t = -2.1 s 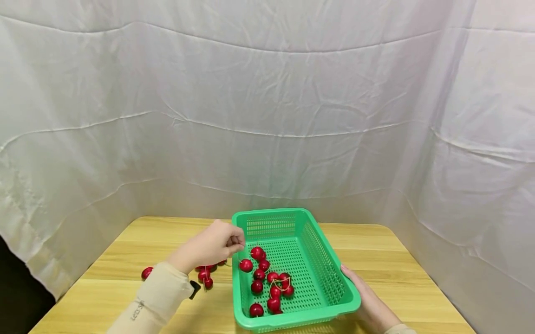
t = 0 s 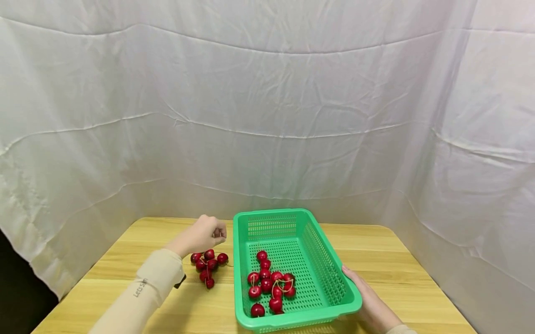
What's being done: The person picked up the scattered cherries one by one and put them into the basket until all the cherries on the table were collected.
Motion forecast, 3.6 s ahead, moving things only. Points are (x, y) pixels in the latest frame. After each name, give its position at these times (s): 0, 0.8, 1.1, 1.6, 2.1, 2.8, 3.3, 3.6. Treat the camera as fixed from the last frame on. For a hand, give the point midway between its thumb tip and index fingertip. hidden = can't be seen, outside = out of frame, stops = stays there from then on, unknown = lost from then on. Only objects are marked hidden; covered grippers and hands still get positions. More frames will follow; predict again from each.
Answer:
red cherry: (212, 264) (212, 264) (212, 264) (212, 266) (210, 264) (201, 255) (213, 235) hidden
left hand: (226, 240) (203, 259) (201, 261) (202, 261) (201, 260) (200, 250) (204, 232) unknown

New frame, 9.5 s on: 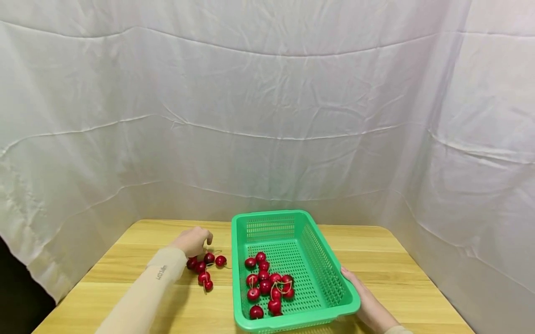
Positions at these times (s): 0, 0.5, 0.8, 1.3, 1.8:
pair of red cherries: (195, 260) (198, 250) (199, 246) (206, 241) hidden
left hand: (208, 250) (204, 237) (204, 232) (209, 225) unknown

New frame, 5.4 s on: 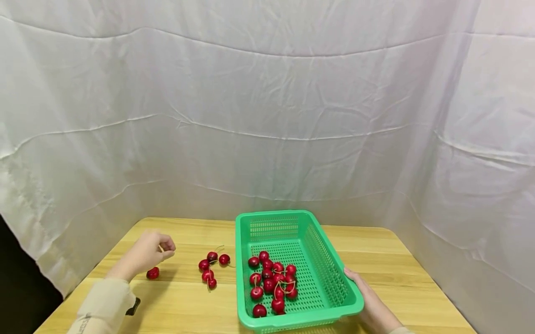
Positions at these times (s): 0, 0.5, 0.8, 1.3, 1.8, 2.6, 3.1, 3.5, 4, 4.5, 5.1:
red cherry: (153, 273) hidden hidden hidden hidden hidden (191, 250) (215, 240) (251, 241) (269, 274) (270, 292)
left hand: (177, 254) (171, 270) (168, 272) (165, 268) (160, 269) (170, 262) (194, 250) (217, 240) (254, 242) (273, 272) (274, 288)

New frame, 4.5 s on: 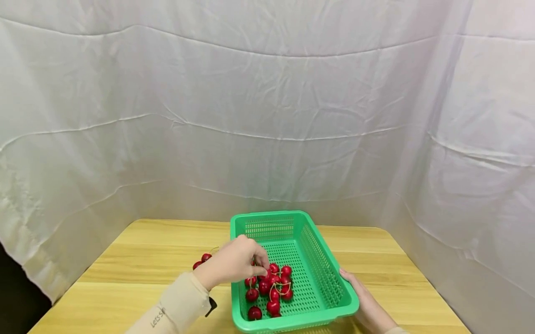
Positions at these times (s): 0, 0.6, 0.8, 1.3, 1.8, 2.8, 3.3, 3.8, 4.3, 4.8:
red cherry: (265, 276) (266, 294) (264, 299) (261, 302) stops
small red cherry: (207, 286) (207, 286) (207, 286) (207, 286) (207, 286) (207, 286) (207, 286) (211, 284) (212, 277) (211, 264)
left hand: (269, 274) (269, 290) (268, 292) (261, 277) (233, 253) (205, 268) (205, 272) (204, 273) (207, 267) (209, 255)

